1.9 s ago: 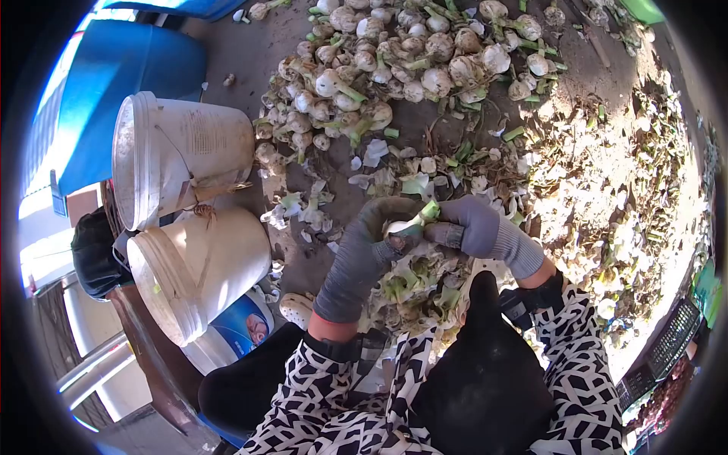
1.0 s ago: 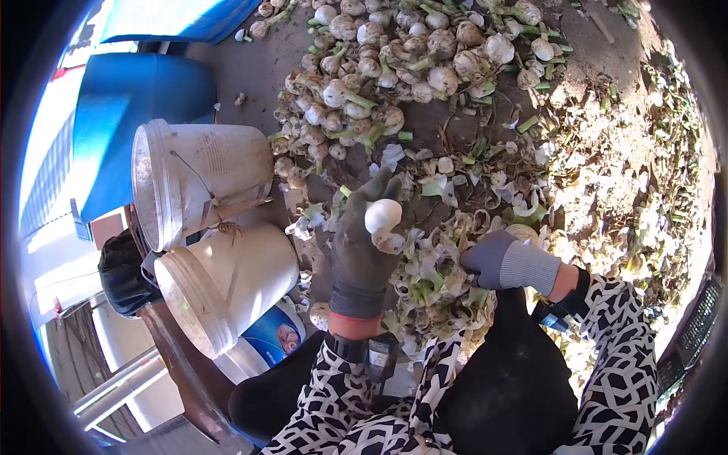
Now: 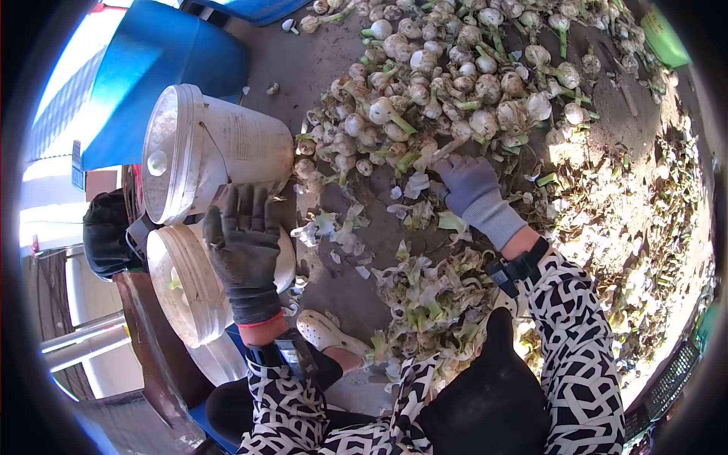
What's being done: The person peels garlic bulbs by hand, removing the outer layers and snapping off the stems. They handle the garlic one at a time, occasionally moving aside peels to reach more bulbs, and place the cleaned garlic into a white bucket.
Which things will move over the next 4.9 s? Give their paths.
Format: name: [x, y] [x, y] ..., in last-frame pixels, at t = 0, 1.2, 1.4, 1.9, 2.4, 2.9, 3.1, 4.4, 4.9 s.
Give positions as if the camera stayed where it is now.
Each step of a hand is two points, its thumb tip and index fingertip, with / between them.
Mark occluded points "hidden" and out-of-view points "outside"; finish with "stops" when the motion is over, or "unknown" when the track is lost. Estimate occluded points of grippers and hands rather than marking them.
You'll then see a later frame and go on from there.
large garlic bulb with green stem: hidden [430, 242] [435, 256] [365, 222] [384, 215] [408, 220] [400, 222] [407, 235] [170, 270]
left hand: [209, 213]/[235, 188] [405, 209]/[408, 198] [452, 255]/[448, 229] [329, 206]/[363, 181] [347, 208]/[371, 189] [387, 219]/[391, 202] [374, 224]/[384, 205] [390, 235]/[389, 223] [169, 279]/[148, 268]
right hand: [447, 180]/[443, 168] [476, 245]/[438, 239] [470, 263]/[437, 248] [569, 329]/[544, 291] [458, 223]/[440, 224] [423, 229]/[439, 214] [464, 211]/[472, 202] [421, 251]/[439, 241] [452, 176]/[453, 157]

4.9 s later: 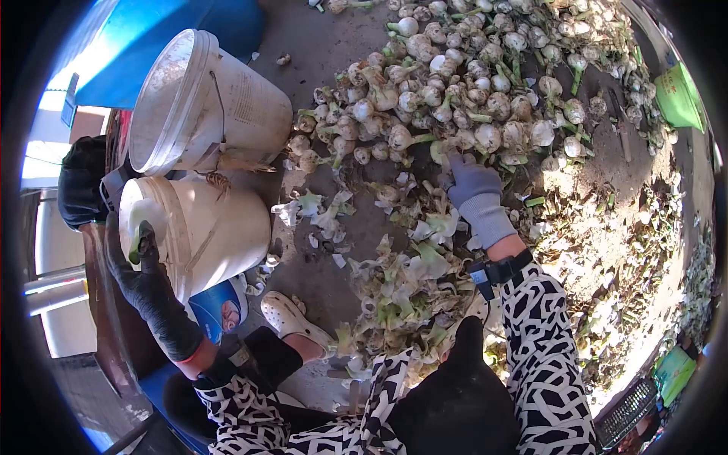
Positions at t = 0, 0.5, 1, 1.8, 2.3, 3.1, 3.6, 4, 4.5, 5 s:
greenish garlic bulb: [444, 151] [416, 186] [432, 232] [413, 267] [430, 272] [391, 247] [138, 240] hidden hidden hidden
small garlic bulb with long pointed stem: [387, 196] [387, 196] [387, 196] [387, 196] [387, 196] [387, 196] [387, 196] [383, 209] [458, 231] [452, 244]
left hand: [144, 231]/[124, 215] [413, 228]/[389, 183] [441, 256]/[425, 208] [404, 267]/[415, 234] [435, 279]/[434, 246] [377, 241]/[390, 207] [137, 264]/[158, 223] [366, 245]/[345, 205] [459, 252]/[460, 221] [433, 254]/[449, 230]
right hand: [451, 180]/[455, 163] [431, 176]/[435, 166] [454, 226]/[447, 215] [446, 269]/[436, 260] [469, 272]/[428, 263] [439, 285]/[442, 244] [406, 266]/[410, 253] [382, 196]/[397, 195] [466, 222]/[472, 220] [483, 244]/[476, 229]

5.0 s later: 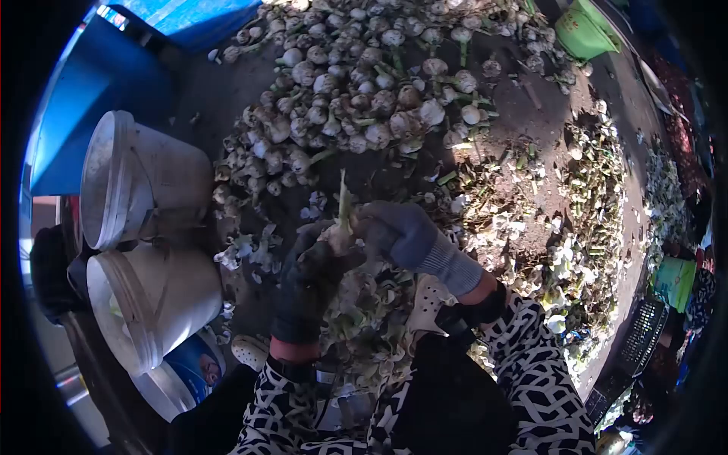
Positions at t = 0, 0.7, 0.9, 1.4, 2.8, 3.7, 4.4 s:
small garlic bulb with long pointed stem: [339, 237] [329, 259] [327, 263] [324, 278] [276, 235] hidden hidden
large round garlic bulb: [378, 134] [378, 134] [378, 134] [378, 134] [378, 134] [380, 216] [354, 244]
left hand: [317, 249]/[333, 226] [304, 276]/[322, 218] [302, 279]/[321, 226] [331, 242]/[344, 242] [246, 223]/[256, 205] [384, 239]/[356, 183] [332, 246]/[348, 217]
right hand: [367, 228]/[358, 218] [338, 257]/[343, 244] [344, 260]/[340, 248] [347, 309]/[337, 300] [305, 279]/[306, 276] [393, 199]/[390, 188] [379, 231]/[369, 216]

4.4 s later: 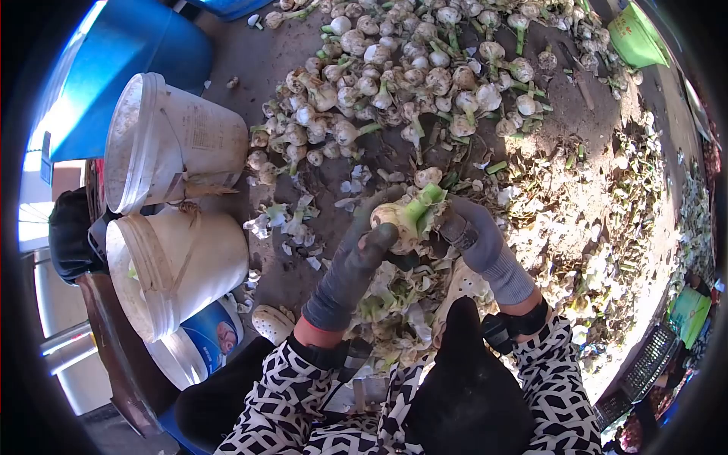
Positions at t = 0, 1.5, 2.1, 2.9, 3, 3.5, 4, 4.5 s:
large round garlic bulb: [395, 225] [363, 248] [307, 218] [117, 284] hidden hidden hidden hidden
garlic bulb with green stem: [428, 177] [428, 177] [428, 177] [428, 177] [423, 181] [377, 232] [350, 278] [341, 274]
left hand: [385, 231]/[401, 199] [351, 254]/[361, 216] [282, 212]/[308, 187] [103, 283]/[87, 268] [181, 259]/[146, 227] [423, 249]/[378, 185] [364, 234]/[383, 220] [340, 244]/[355, 233]
right hand: [435, 219]/[425, 201] [418, 288]/[429, 260] [447, 348]/[434, 351] [429, 196]/[432, 170] [425, 186]/[431, 162] [409, 223]/[412, 206] [409, 267]/[393, 259] [411, 251]/[381, 251]

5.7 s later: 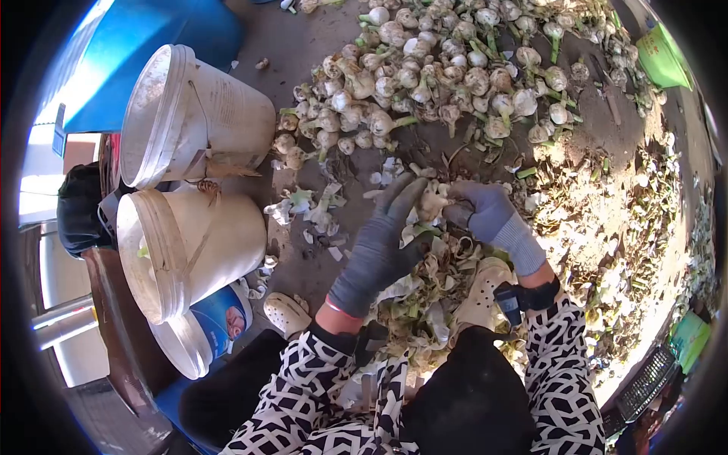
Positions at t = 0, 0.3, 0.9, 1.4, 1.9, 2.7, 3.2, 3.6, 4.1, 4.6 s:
small garlic bulb with green stem: [431, 204] [459, 230] [439, 260] [429, 255] [354, 211] [135, 120] hidden hidden hidden hidden
garlic bulb with green stem: hidden hidden hidden hidden hidden hidden [432, 200] [440, 226] [444, 227] [434, 219]
left hand: [424, 233]/[415, 181] [464, 253]/[444, 201] [420, 223]/[419, 222] [417, 236]/[428, 228] [324, 198]/[352, 174] [214, 158]/[247, 139] [434, 224]/[436, 175] [463, 242]/[434, 203] [460, 241]/[445, 215] [424, 200]/[420, 184]
right hand: [448, 206]/[450, 190] [477, 219]/[469, 210] [463, 274]/[445, 259] [490, 254]/[445, 242] [443, 358]/[429, 319] [455, 144]/[462, 134] [460, 204]/[465, 189] [464, 210]/[462, 200] [477, 220]/[468, 207] [457, 220]/[440, 206]

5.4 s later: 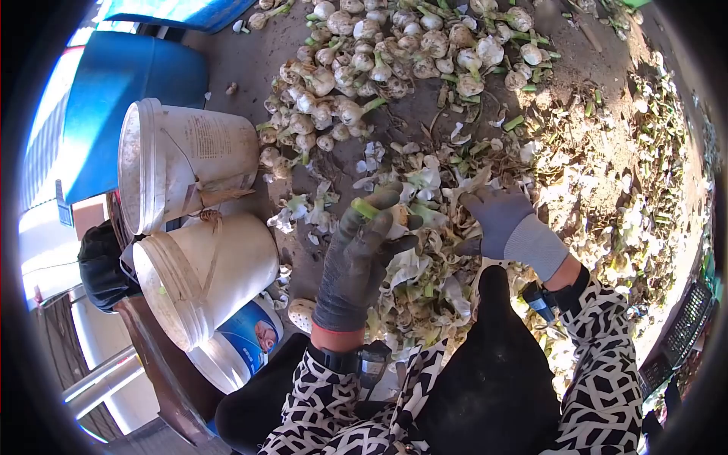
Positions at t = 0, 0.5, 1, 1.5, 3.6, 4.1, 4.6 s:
garlic bulb with green stem: [394, 220] [391, 222] [391, 236] [388, 247] hidden hidden hidden
garlic bulb with thick green stem: [470, 84] [470, 84] [470, 84] [470, 84] [408, 192] [396, 233] [343, 215]
left hand: [385, 218]/[397, 196] [361, 213]/[385, 181] [350, 222]/[394, 176] [367, 208]/[411, 194] [385, 197]/[392, 171] [401, 221]/[401, 205] [313, 194]/[343, 166]
right hand: [463, 239]/[462, 192] [438, 210]/[449, 203] [417, 269]/[428, 240] [420, 250]/[424, 252] [438, 191]/[429, 183] [415, 220]/[404, 226] [465, 291]/[470, 262]

